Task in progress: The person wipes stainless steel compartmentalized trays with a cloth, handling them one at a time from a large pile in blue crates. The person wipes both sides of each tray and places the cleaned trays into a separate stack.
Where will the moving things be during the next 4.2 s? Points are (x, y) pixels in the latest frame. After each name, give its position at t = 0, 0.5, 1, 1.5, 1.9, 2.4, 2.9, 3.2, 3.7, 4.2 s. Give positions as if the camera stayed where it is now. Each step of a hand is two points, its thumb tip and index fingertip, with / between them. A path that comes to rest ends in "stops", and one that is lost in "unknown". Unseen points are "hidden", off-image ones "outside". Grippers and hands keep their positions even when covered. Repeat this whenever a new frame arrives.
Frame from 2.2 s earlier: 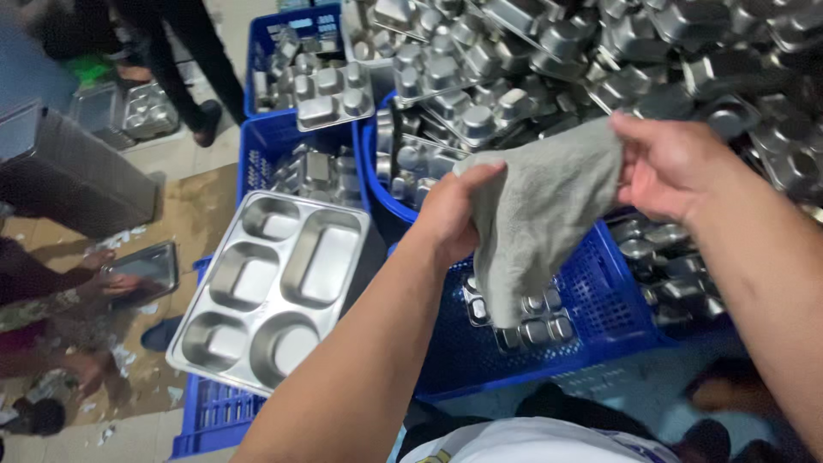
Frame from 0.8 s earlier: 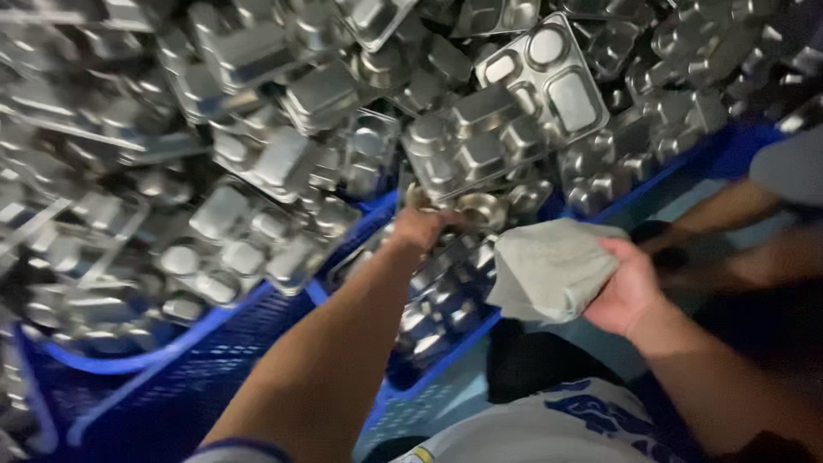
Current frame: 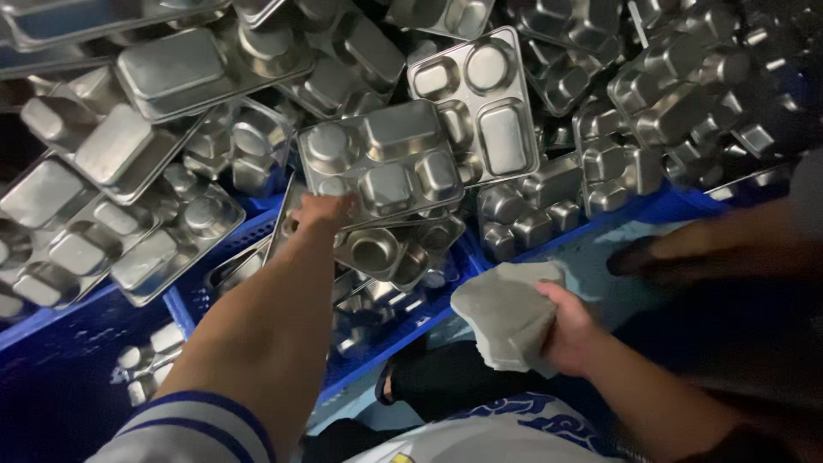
grey cloth: (508, 315) (515, 307) (516, 153) (247, 419) hidden hidden hidden outside outside (772, 310)
steel five-compartment tray: (381, 162) (386, 153) (201, 233) outside hidden hidden hidden hidden hidden hidden
left hand: (355, 195)/(323, 193) (342, 175)/(303, 190) (191, 221)/(245, 181) outside/(146, 217) unknown
right hand: (540, 283)/(512, 289) (545, 281)/(518, 286) (534, 158)/(495, 134) (190, 407)/(152, 326) unknown

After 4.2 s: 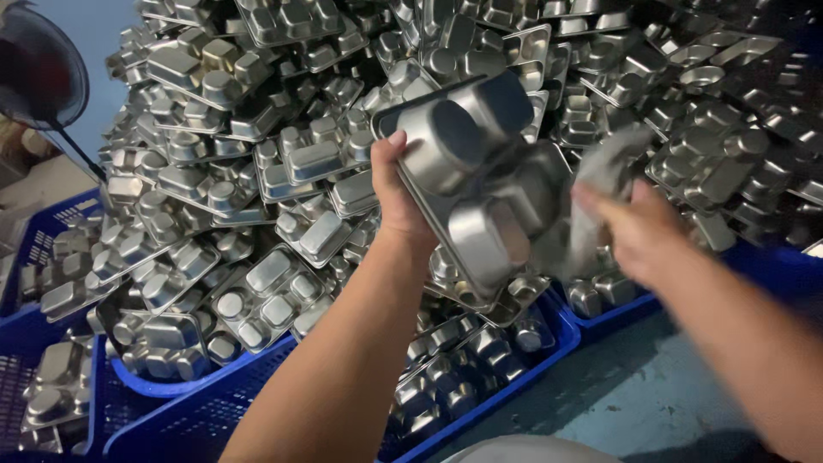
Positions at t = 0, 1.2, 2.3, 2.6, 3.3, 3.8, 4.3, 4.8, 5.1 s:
grey cloth: (599, 199) (575, 181) (588, 139) (614, 184) (550, 162) (555, 223) (559, 273) (452, 194) (447, 295)
steel five-compartment tray: (473, 186) (462, 205) (517, 238) (493, 224) (523, 220) (510, 195) (508, 168) (506, 226) (501, 264)
left hand: (395, 134)/(443, 123) (346, 171)/(404, 143) (443, 197)/(491, 165) (372, 178)/(412, 152) (536, 216)/(518, 130) (513, 318)/(589, 208) (387, 214)/(410, 196) (385, 201)/(430, 199) (397, 213)/(443, 215)
right hand: (583, 194)/(586, 191) (580, 209)/(593, 127) (588, 98)/(575, 115) (610, 118)/(598, 132) (590, 143)/(529, 154) (582, 174)/(546, 202) (557, 189)/(571, 189) (436, 257)/(450, 182) (441, 321)/(435, 263)

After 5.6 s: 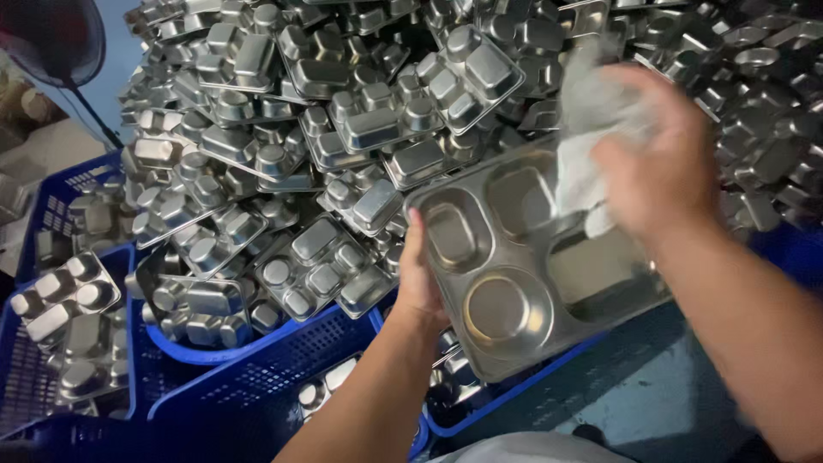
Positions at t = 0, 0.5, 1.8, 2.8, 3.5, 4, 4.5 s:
grey cloth: (594, 141) (509, 194) (463, 266) (196, 340) (211, 300) (437, 306) (593, 297)
steel five-compartment tray: (534, 257) (508, 235) (459, 139) (1, 424) outside hidden hidden
left hand: (410, 210)/(466, 206) (378, 214)/(422, 206) (406, 158)/(404, 150) outside (148, 313)/(169, 300) (443, 276)/(436, 256) (567, 270)/(579, 264)
right hand: (584, 142)/(570, 98) (538, 184)/(523, 144) (457, 234)/(451, 234) (140, 326)/(154, 336) (209, 272)/(192, 262) (475, 299)/(498, 275) (627, 292)/(599, 290)

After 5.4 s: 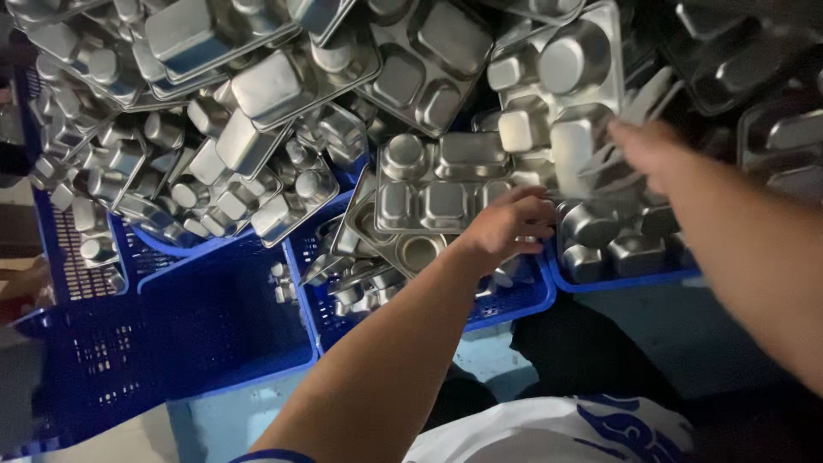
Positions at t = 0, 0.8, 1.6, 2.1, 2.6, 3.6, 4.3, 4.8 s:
grey cloth: (624, 141) (622, 136) (49, 367) (244, 313) (341, 322) (366, 210) (237, 28) (258, 98)
steel five-compartment tray: (557, 103) (500, 211) (179, 403) (215, 345) (246, 292) (191, 211) (203, 270) (182, 235)
left hand: (545, 217)/(555, 194) (443, 151)/(452, 150) (24, 258)/(190, 227) (70, 235)/(178, 198) (97, 233)/(188, 189) (13, 220)/(120, 169) (94, 224)/(184, 182) (23, 218)/(110, 164)
right hand: (611, 123)/(620, 133) (594, 153)/(605, 134) (85, 383)/outside (213, 349)/(265, 228) (313, 346)/(375, 266) (344, 179)/(362, 174) (245, 49)/outside (298, 137)/(323, 143)

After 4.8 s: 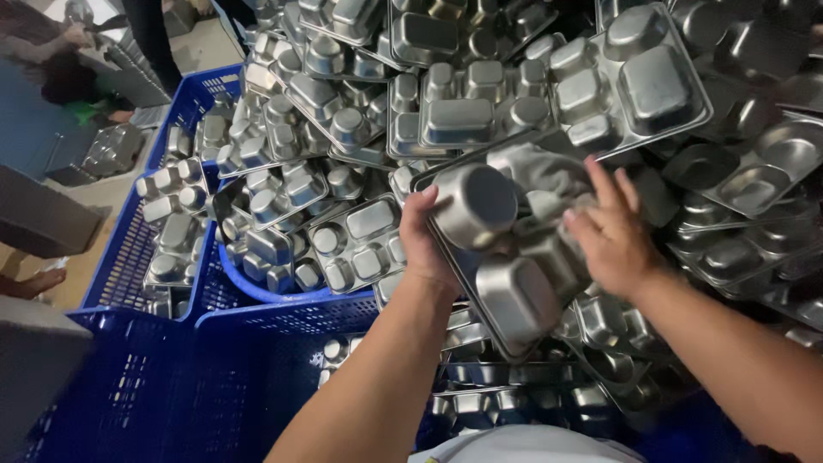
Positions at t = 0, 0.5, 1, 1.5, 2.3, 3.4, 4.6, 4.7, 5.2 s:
grey cloth: (547, 183) (624, 223) (583, 173) (591, 145) (702, 139) outside outside outside outside
steel five-compartment tray: (508, 242) (473, 187) (510, 219) (541, 235) (561, 207) (677, 293) outside outside outside
left hand: (426, 188)/(477, 181) (369, 169)/(417, 147) (419, 180)/(465, 169) (474, 176)/(535, 162) (430, 165)/(477, 141) (472, 298)/(506, 248) (565, 405)/(638, 393) (574, 421)/(645, 410) outside/(696, 459)
right hand: (571, 216)/(568, 226) (665, 202)/(647, 191) (598, 182)/(617, 133) (573, 175)/(570, 123) (733, 163)/(709, 160) (797, 394)/outside outside outside outside

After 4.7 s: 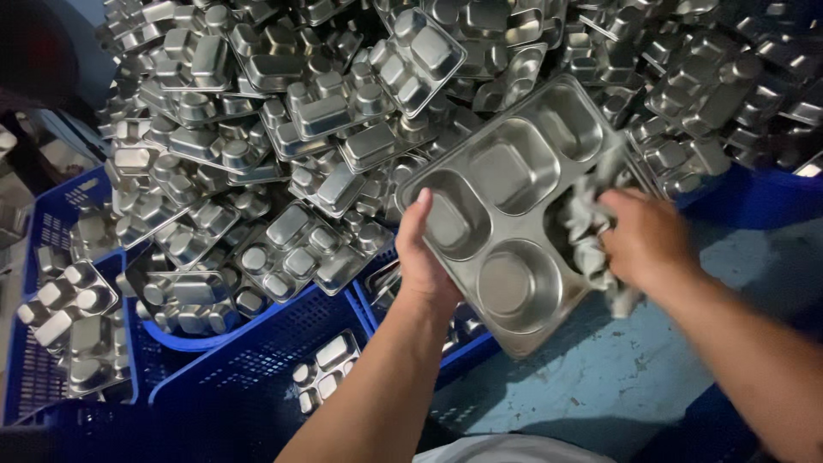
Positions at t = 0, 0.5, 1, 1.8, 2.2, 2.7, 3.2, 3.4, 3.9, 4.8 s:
grey cloth: (599, 229) (604, 148) (574, 168) (495, 239) (509, 282) (505, 253) (494, 288) (567, 219) (584, 219) (355, 283)
steel five-compartment tray: (530, 212) (565, 239) (566, 253) (559, 267) (531, 219) (501, 165) (516, 175) (504, 169) (492, 206) (273, 373)
left hand: (421, 192)/(465, 180) (459, 192)/(497, 185) (462, 205)/(500, 207) (467, 190)/(502, 203) (395, 181)/(450, 179) (406, 142)/(442, 136) (392, 157)/(433, 149) (383, 166)/(435, 153) (376, 172)/(423, 163) (111, 445)/(189, 411)
right hand: (606, 242)/(598, 208) (585, 225)/(610, 128) (546, 232)/(569, 158) (458, 310)/(499, 299) (509, 338)/(489, 257) (484, 334)/(509, 247) (491, 285)/(479, 266) (623, 133)/(621, 125) (597, 196)/(597, 165) (348, 279)/(351, 273)

